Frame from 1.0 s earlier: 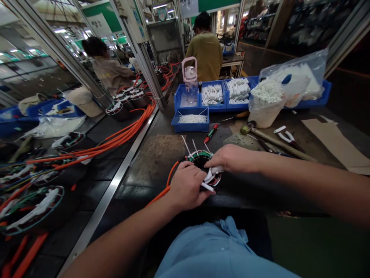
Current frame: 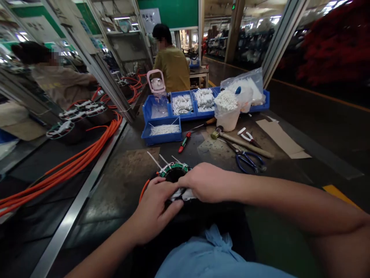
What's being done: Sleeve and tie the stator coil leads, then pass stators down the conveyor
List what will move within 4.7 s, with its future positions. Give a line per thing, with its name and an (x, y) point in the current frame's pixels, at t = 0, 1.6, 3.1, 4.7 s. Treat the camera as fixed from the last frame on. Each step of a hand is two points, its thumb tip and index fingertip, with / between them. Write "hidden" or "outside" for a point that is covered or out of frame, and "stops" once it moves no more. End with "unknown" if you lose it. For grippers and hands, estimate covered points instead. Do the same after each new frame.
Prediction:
stator with orange cable: (172, 181) (179, 184) (174, 189) hidden
left hand: (181, 198)/(185, 195) (181, 193)/(180, 196) (183, 207)/(182, 193) unknown
right hand: (190, 191)/(183, 191) (198, 107)/(199, 107) (197, 211)/(180, 209) unknown

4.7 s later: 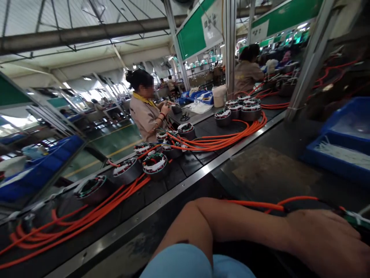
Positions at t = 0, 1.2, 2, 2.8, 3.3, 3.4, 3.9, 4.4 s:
stator with orange cable: hidden (369, 243) outside outside outside outside outside outside

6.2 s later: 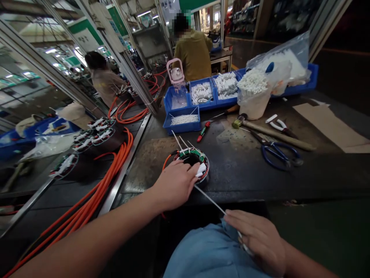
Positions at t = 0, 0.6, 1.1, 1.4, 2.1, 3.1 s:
white zip tie: (210, 199) (211, 202) (198, 177) (199, 175) (205, 179) hidden
left hand: (197, 179)/(202, 167) (197, 178)/(201, 168) (194, 177)/(201, 158) (195, 178)/(204, 169) (196, 179)/(205, 171) (196, 180)/(196, 177)
right hand: (246, 239)/(230, 232) (241, 255)/(231, 254) (201, 182)/(203, 178) (199, 183)/(205, 178) (202, 189)/(210, 182) (198, 160)/(198, 163)

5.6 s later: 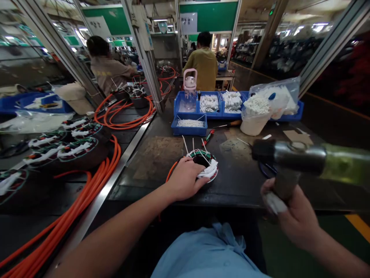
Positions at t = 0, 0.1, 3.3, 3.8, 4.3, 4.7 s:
wooden-handled mallet: (291, 174) (239, 179) (260, 160) stops
white zip tie: hidden hidden hidden (224, 199) (215, 190) (210, 183)
left hand: (209, 182)/(207, 175) (208, 179)/(207, 176) (205, 182)/(207, 164) (204, 180)/(208, 162) (204, 179)/(207, 160) (206, 178)/(210, 164)

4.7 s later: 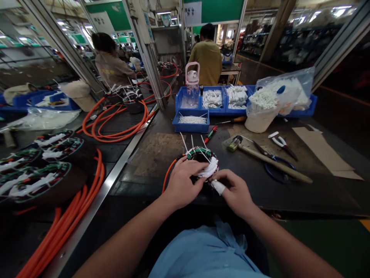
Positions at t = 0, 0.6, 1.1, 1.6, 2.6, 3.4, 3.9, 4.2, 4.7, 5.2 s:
wooden-handled mallet: (265, 158) (265, 158) (265, 158) (265, 158) (265, 158) (265, 158) (248, 151) (245, 165) stops
blue-handled scissors: (272, 162) (272, 162) (272, 162) (272, 162) (272, 162) (272, 162) (272, 162) (268, 156) (280, 162) (257, 176)
left hand: (204, 177)/(210, 162) (205, 182)/(213, 172) (205, 182)/(212, 171) (205, 182)/(212, 172) (211, 185)/(204, 172) (208, 176)/(205, 175) (206, 176)/(204, 160) (207, 177)/(207, 160) (193, 178)/(195, 162) (206, 167)/(204, 169)
right hand: (214, 185)/(213, 182) (218, 194)/(220, 190) (214, 188)/(217, 183) (214, 187)/(217, 184) (208, 172)/(207, 171) (204, 160)/(205, 162) (266, 166)/(256, 157) (273, 165)/(268, 155) (282, 166)/(278, 153) (259, 174)/(243, 164)

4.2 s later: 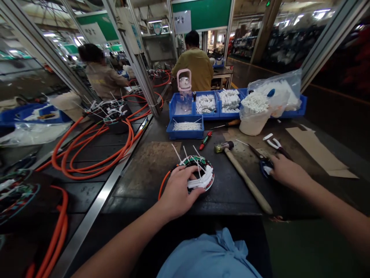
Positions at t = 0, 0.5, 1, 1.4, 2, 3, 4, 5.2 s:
stator with orange cable: (195, 174) (197, 174) (198, 173) (198, 175) (197, 177) (197, 177) (196, 177) (190, 180)
blue-handled scissors: (264, 161) (276, 168) (252, 194) (234, 179) (226, 166) (209, 162) (230, 179) (206, 186)
bunch of white zip tie offcuts: hidden hidden hidden hidden hidden (167, 146) (189, 176) (169, 182)
left hand: (202, 189)/(201, 171) (188, 191)/(190, 174) (201, 179)/(199, 181) (207, 166)/(207, 165) (199, 153)/(201, 153) (164, 143)/(168, 142) (196, 179)/(202, 173) (177, 176)/(178, 178)
right hand: (270, 169)/(265, 159) (279, 170)/(273, 156) (256, 183)/(239, 173) (239, 168)/(234, 167) (229, 165)/(223, 160) (220, 160)/(213, 156) (248, 171)/(234, 169) (223, 174)/(215, 172)

